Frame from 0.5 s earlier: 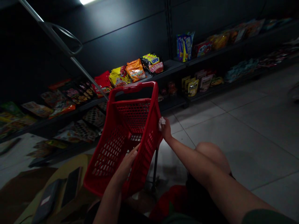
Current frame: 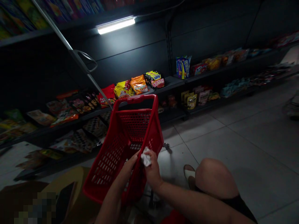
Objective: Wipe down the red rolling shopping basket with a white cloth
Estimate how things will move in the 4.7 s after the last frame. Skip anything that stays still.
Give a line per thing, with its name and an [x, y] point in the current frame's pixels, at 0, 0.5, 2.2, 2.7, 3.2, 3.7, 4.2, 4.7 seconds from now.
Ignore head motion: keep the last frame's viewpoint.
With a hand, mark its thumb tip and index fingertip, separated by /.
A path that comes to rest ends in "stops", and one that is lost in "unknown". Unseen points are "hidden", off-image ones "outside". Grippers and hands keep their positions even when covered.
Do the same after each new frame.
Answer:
red rolling shopping basket: [128, 146] [128, 149] [131, 143] [133, 143] [134, 142] [129, 149] [125, 154] [123, 152]
white cloth: [146, 157] [151, 152] hidden [159, 164] [162, 159] [155, 151] [174, 109] [153, 141]
left hand: [137, 156]/[143, 151] [136, 158]/[144, 153] [147, 140]/[148, 139] [149, 139]/[150, 139] [148, 139]/[150, 138] [146, 142]/[150, 141] [144, 147]/[148, 145] [140, 148]/[143, 147]
right hand: [145, 163]/[145, 156] [150, 151]/[150, 144] unknown

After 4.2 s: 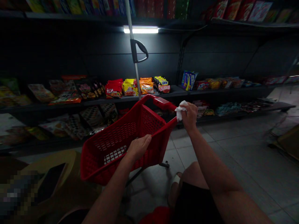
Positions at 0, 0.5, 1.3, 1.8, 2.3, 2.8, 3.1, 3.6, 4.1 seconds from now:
red rolling shopping basket: [131, 141] [129, 139] [129, 137] [129, 136] [127, 139] [119, 144] [118, 143] [118, 144] [122, 147]
white cloth: [181, 111] [159, 134] [162, 137] [154, 160] [151, 143] [147, 134] [146, 125] [144, 141] [149, 118]
left hand: [150, 138]/[152, 138] [146, 138]/[147, 139] [144, 137]/[145, 137] [138, 137]/[139, 138] [134, 144]/[134, 150] [138, 142]/[139, 150] [143, 143]/[142, 151] [140, 148]/[139, 156] [133, 153]/[132, 163]
right hand: [180, 110]/[177, 108] [160, 138]/[154, 135] [164, 140]/[165, 136] [158, 161]/[155, 157] [152, 136]/[147, 135] [153, 133]/[147, 136] [144, 117]/[141, 120] [145, 135]/[145, 136] [150, 113]/[145, 115]

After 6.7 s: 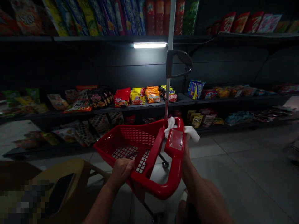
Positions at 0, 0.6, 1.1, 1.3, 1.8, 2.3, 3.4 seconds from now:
red rolling shopping basket: [141, 154] [145, 152] [143, 154] [141, 153] [138, 151] [141, 155] [140, 163]
white cloth: [180, 129] [164, 164] [201, 180] [151, 179] [161, 174] [181, 138] [175, 139]
left hand: [131, 161]/[133, 173] [136, 157]/[137, 168] [133, 158]/[135, 168] unknown
right hand: [183, 132]/[174, 131] [188, 166]/[166, 160] [188, 188]/[186, 177] [147, 216]/[146, 183] [161, 178]/[155, 169] [176, 135]/[172, 128] [167, 137]/[167, 136]

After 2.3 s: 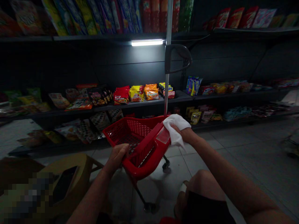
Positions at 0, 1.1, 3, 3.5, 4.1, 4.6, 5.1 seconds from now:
red rolling shopping basket: [139, 144] [138, 149] [136, 145] [138, 145] [136, 142] [132, 144] [132, 144]
white cloth: [176, 128] [171, 130] hidden [175, 113] [196, 83] [175, 101] [189, 91]
left hand: [126, 145]/[125, 157] [118, 166]/[124, 179] [134, 148]/[134, 149] [138, 149]/[138, 150] [138, 149]/[139, 153] stops
right hand: [171, 126]/[168, 120] [163, 128]/[163, 128] unknown

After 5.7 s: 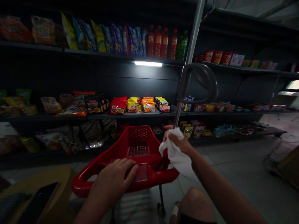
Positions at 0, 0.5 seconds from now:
white cloth: [177, 152] [176, 144]
right hand: [170, 134]/[166, 128] [167, 138]/[162, 135]

